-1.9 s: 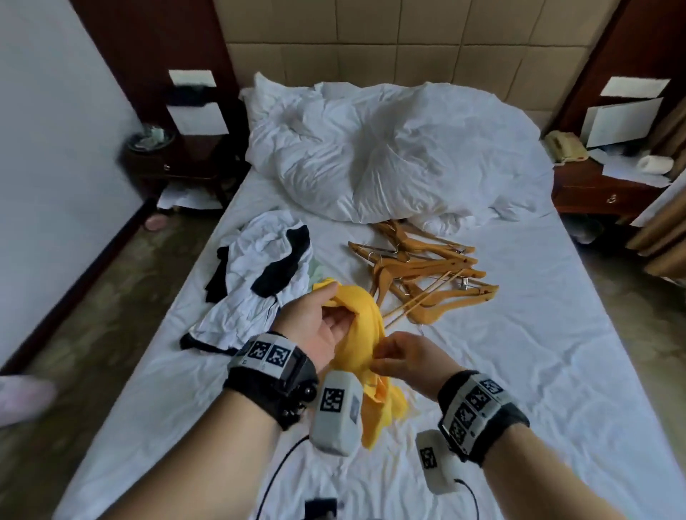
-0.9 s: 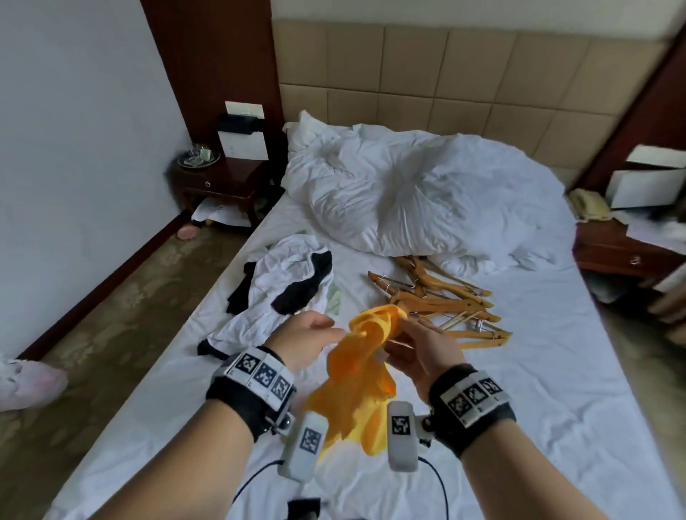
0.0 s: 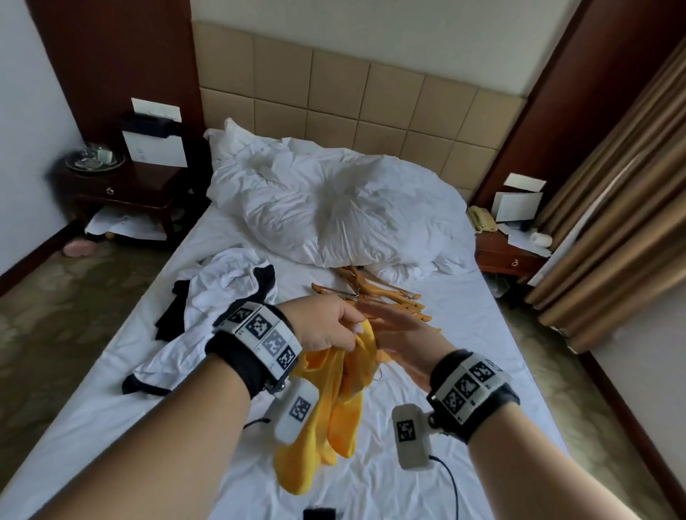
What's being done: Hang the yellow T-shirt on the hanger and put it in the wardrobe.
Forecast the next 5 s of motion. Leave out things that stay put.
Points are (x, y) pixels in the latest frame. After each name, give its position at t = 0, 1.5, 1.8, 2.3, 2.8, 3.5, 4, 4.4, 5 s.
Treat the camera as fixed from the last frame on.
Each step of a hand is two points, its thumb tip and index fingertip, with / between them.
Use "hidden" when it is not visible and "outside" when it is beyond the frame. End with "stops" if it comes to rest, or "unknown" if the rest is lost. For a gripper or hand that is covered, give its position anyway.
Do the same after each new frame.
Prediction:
yellow T-shirt: (330, 402) (301, 383) (322, 382) (352, 371) (349, 374) (348, 376) (348, 346) (364, 310) (372, 275)
wooden hanger: (358, 313) (358, 313) (358, 313) (358, 313) (358, 313) (371, 331) (447, 224) (513, 168) (529, 153)
left hand: (354, 346)/(349, 347) (278, 305)/(266, 298) (296, 323)/(293, 330) (335, 331)/(327, 343) (325, 334)/(320, 342) (334, 329)/(329, 337) (360, 266)/(351, 267) (379, 216)/(381, 219) (378, 175)/(393, 178)
right hand: (365, 350)/(353, 308) (360, 348)/(362, 354) (389, 334)/(387, 343) (391, 316)/(390, 316) (375, 328)/(375, 319) (379, 347)/(378, 342) (424, 245)/(430, 252) (449, 186)/(460, 192) (453, 174)/(468, 175)

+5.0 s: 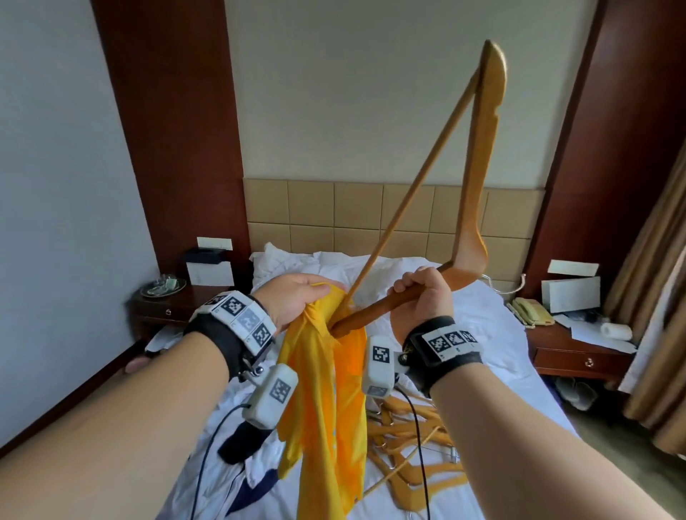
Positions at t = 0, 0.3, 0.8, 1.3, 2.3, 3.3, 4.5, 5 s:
yellow T-shirt: (325, 397) (316, 394) (324, 384) (331, 400) (307, 495) outside hidden hidden
wooden hanger: (468, 255) (472, 255) (407, 289) (403, 293) (360, 298) (460, 370) hidden hidden
left hand: (327, 290)/(342, 291) (329, 279)/(345, 282) (297, 259)/(312, 266) (260, 305)/(263, 309) (231, 309)/(231, 330) (386, 483)/(364, 481) unknown
right hand: (408, 281)/(419, 281) (408, 279)/(420, 279) (386, 324)/(389, 327) (408, 328)/(413, 315) (389, 330)/(392, 310) (615, 396)/(592, 363) outside unknown

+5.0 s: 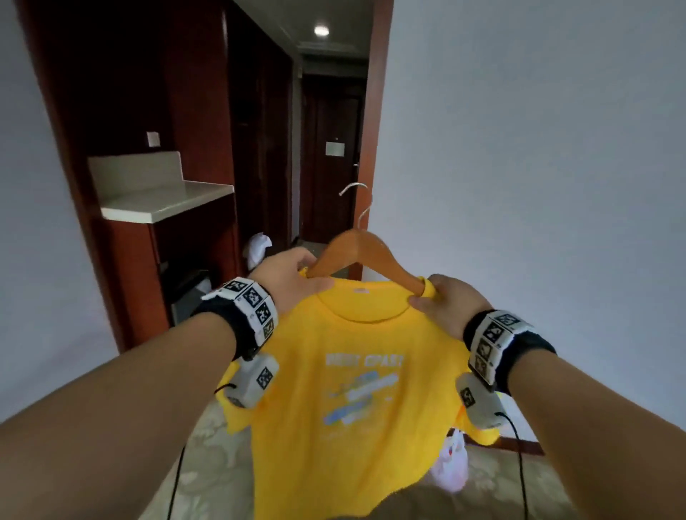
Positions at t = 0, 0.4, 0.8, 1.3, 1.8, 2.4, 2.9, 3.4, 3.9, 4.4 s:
yellow T-shirt: (348, 397) (301, 321) (251, 265) (262, 231) (257, 214) (242, 204) (257, 203) (277, 199) (281, 191) (281, 183)
wooden hanger: (358, 247) (294, 219) (252, 187) (267, 174) (256, 168) (248, 161) (259, 165) (282, 169) (281, 159) (284, 156)
left hand: (334, 279)/(322, 272) (249, 262)/(228, 278) (211, 216)/(201, 233) (234, 184)/(220, 202) (239, 183)/(230, 190) (232, 171)/(226, 173) (245, 174)/(238, 178) (271, 178)/(262, 179) (272, 170)/(265, 173) (273, 164)/(269, 167)
right hand: (409, 296)/(422, 301) (325, 245)/(345, 251) (277, 207)/(295, 214) (284, 186)/(298, 197) (275, 176)/(282, 186) (279, 171)/(288, 184) (292, 171)/(298, 179) (297, 175)/(303, 183) (297, 169)/(299, 167) (300, 168)/(302, 166)

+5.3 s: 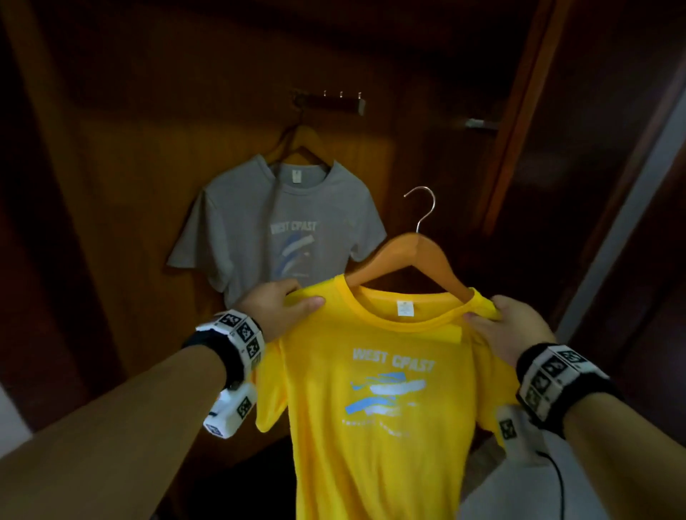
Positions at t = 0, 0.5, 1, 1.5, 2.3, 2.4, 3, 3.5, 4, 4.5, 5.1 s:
yellow T-shirt: (381, 407) (350, 324) (318, 269) (304, 257) (300, 269) (299, 269) (294, 270) (288, 270) (287, 275) (286, 276) (294, 272)
wooden hanger: (413, 251) (371, 186) (346, 143) (329, 128) (311, 139) stops
left hand: (320, 299)/(300, 299) (306, 223)/(283, 228) (294, 173)/(259, 168) (281, 165)/(241, 161) (268, 185)/(237, 187) (266, 185)/(240, 193) (259, 181)/(245, 191) (240, 178)/(217, 176) (232, 204)/(212, 210) (184, 223)/(182, 228) (266, 199)/(252, 171)
right hand: (465, 313)/(484, 328) (410, 233)/(422, 243) (378, 189)/(388, 196) (363, 168)/(372, 175) (349, 173)/(351, 175) (347, 174)/(352, 176) (347, 166)/(355, 179) (364, 173)/(365, 176) (375, 200)/(374, 194) (391, 199)/(392, 192) (346, 191)/(350, 164)

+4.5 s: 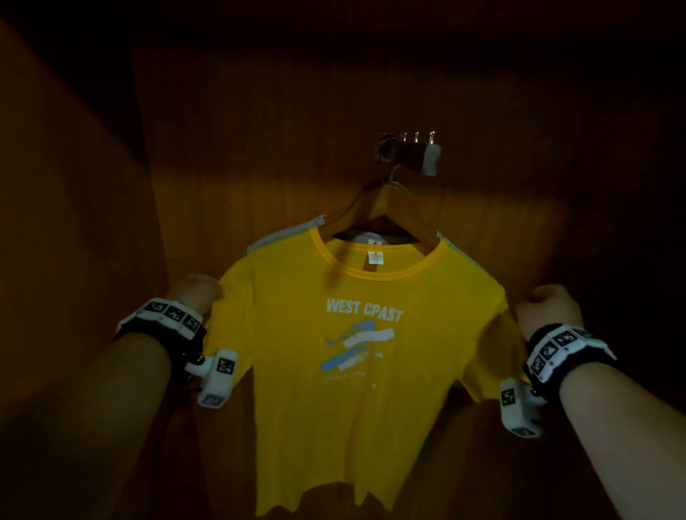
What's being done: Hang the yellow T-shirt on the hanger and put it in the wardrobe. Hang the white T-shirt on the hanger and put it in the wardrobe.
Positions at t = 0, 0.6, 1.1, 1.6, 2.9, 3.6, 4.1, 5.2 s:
left hand: (213, 290)/(215, 293) (302, 278)/(296, 240) (304, 280)/(298, 236) (308, 300)/(298, 241) unknown
right hand: (524, 306)/(532, 293) (432, 282)/(450, 242) (426, 283)/(456, 241) (438, 280)/(457, 237) unknown

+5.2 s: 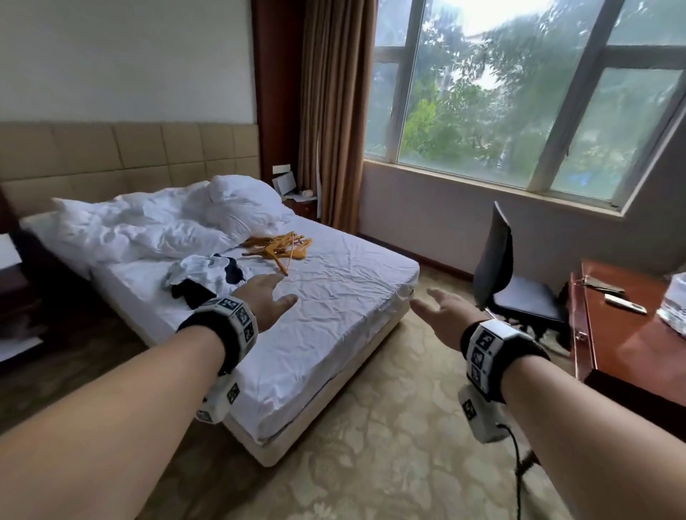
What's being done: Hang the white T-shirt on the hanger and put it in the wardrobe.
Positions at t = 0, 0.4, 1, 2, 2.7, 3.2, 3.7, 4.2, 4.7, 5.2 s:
white T-shirt with dark trim: (204, 274) (204, 274) (204, 274) (204, 274) (204, 274) (204, 274) (222, 275) (240, 242) (255, 215) (247, 207)
left hand: (296, 293)/(280, 280) (360, 220)/(350, 210) (324, 214)/(311, 213) (224, 274)/(210, 278) (253, 287)/(243, 295) (250, 290)/(242, 299) (239, 272)/(238, 270) (239, 204)/(242, 202) (253, 145)/(255, 142) (240, 130)/(241, 127)
right hand: (415, 299)/(429, 288) (430, 222)/(444, 218) (377, 207)/(382, 208) (259, 242)/(255, 243) (263, 270)/(255, 272) (266, 272)/(260, 275) (262, 265)/(257, 268) (255, 217)/(250, 219) (261, 177)/(265, 179) (270, 149)/(268, 154)

